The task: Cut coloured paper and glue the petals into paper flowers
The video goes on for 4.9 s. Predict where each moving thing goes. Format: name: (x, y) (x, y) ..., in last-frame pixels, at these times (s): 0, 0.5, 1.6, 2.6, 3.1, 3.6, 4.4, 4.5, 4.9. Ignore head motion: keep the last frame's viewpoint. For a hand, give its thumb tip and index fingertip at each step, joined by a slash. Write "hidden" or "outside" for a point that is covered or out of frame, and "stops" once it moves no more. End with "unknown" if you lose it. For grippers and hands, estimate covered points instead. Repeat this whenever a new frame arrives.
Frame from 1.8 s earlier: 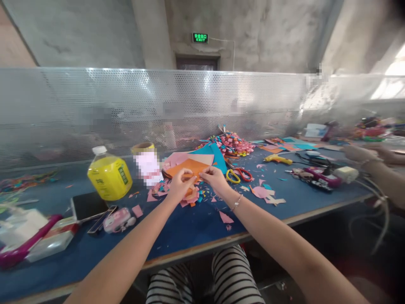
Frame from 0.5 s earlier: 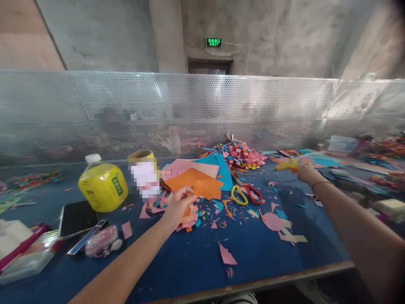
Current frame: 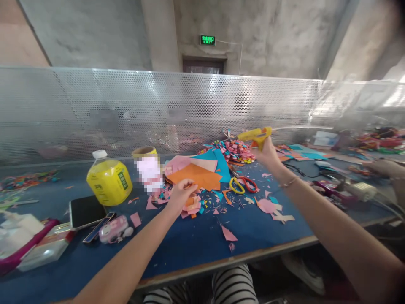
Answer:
yellow hot glue gun: (255, 135) (224, 171) (219, 173) (224, 169) (224, 168) (219, 171) stops
left hand: (200, 185)/(195, 186) (198, 191)/(195, 191) (200, 193)/(200, 190) (194, 184)/(188, 180) stops
right hand: (250, 148)/(254, 138) (223, 176)/(227, 171) (225, 177)/(225, 174) (226, 176)/(230, 171) (221, 175)/(227, 169) (220, 176)/(224, 173) (226, 177)/(224, 172) (226, 178)/(224, 173) (226, 179)/(224, 176)

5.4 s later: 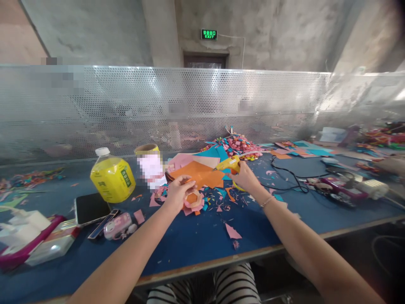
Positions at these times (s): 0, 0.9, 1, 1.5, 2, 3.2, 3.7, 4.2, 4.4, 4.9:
yellow hot glue gun: (229, 164) (278, 167) (278, 167) (277, 168) (277, 168) hidden hidden hidden hidden hidden
small orange paper petal: (193, 180) (189, 178) (189, 178) (190, 179) (196, 183) (215, 177) (207, 185) (211, 182) (212, 179) (208, 179)
layered paper flower: (192, 200) (192, 200) (192, 200) (192, 200) (192, 200) (197, 199) (196, 193) (199, 186) (201, 181) (197, 175)
left hand: (197, 182)/(189, 179) (194, 181)/(188, 180) (193, 181)/(188, 180) (196, 181)/(189, 181) (198, 182)/(192, 183) (197, 190)/(194, 175) (196, 183)/(189, 169) (186, 170)/(187, 174) (185, 169)/(187, 174) (198, 182)/(196, 178)
right hand: (227, 173)/(236, 167) (285, 172)/(283, 168) (284, 171)/(283, 169) (239, 164)/(238, 165) (195, 178)/(198, 179) (215, 173)/(212, 170) (205, 190)/(203, 187) (210, 183)/(207, 180) (212, 176)/(210, 173) (208, 174)/(208, 172)

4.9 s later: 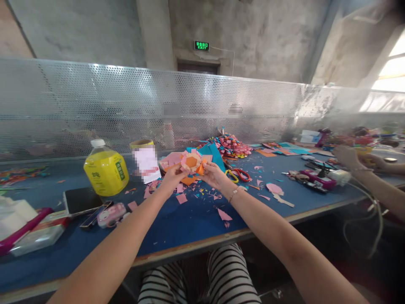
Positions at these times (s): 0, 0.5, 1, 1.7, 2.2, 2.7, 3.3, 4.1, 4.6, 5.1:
small orange paper petal: (201, 169) (204, 167) (214, 161) (207, 166) (201, 170) hidden hidden hidden hidden hidden
layered paper flower: (191, 162) (188, 161) (187, 164) (184, 160) (191, 163) (193, 164) (193, 164) (193, 165) (193, 165) (194, 172)
left hand: (192, 172)/(190, 169) (189, 171)/(186, 168) (185, 171)/(184, 167) (185, 169)/(180, 167) (191, 172)/(187, 168) (193, 173)/(191, 167) (192, 173)/(190, 167) (193, 174)/(189, 167) (192, 175)/(189, 171) (189, 173)/(187, 166)
right hand: (202, 164)/(201, 163) (205, 164)/(201, 160) (213, 159)/(212, 156) (203, 165)/(206, 165) (197, 170)/(198, 169) (197, 171)/(197, 168) (202, 175)/(197, 167) (202, 177)/(201, 164) (204, 176)/(200, 164) (204, 169)/(197, 165)

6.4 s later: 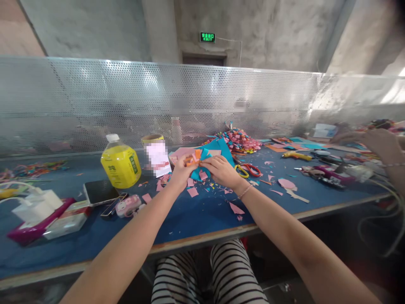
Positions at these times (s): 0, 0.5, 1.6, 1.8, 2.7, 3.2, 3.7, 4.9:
layered paper flower: (197, 165) (198, 165) (209, 184) stops
orange paper sheet: (203, 165) (203, 165) (203, 165) (203, 165) (213, 167) (207, 148) (206, 129) (223, 161)
scissors with yellow and red handles: (245, 169) (245, 169) (245, 169) (242, 170) (245, 153) (264, 144) (247, 149) hidden
left hand: (199, 165)/(195, 154) (198, 167)/(195, 158) (192, 175)/(191, 178) (191, 174)/(186, 172) (187, 168)/(188, 165) (182, 162)/(188, 158) (186, 157)/(188, 149) (195, 162)/(198, 163)
right hand: (209, 170)/(199, 165) (207, 173)/(197, 168) (224, 164)/(223, 165) (239, 166)/(238, 162) (236, 150)/(241, 150) (252, 141)/(263, 137) (231, 149)/(237, 148) unknown

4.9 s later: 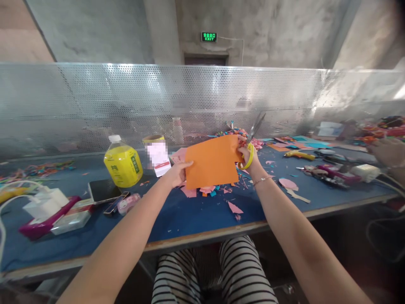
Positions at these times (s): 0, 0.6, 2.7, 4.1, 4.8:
orange paper sheet: (212, 161) (205, 156) (196, 148) stops
scissors with yellow and red handles: hidden (247, 146) (226, 158) stops
left hand: (194, 162)/(198, 162) (188, 159)/(186, 158) (181, 155)/(180, 154) stops

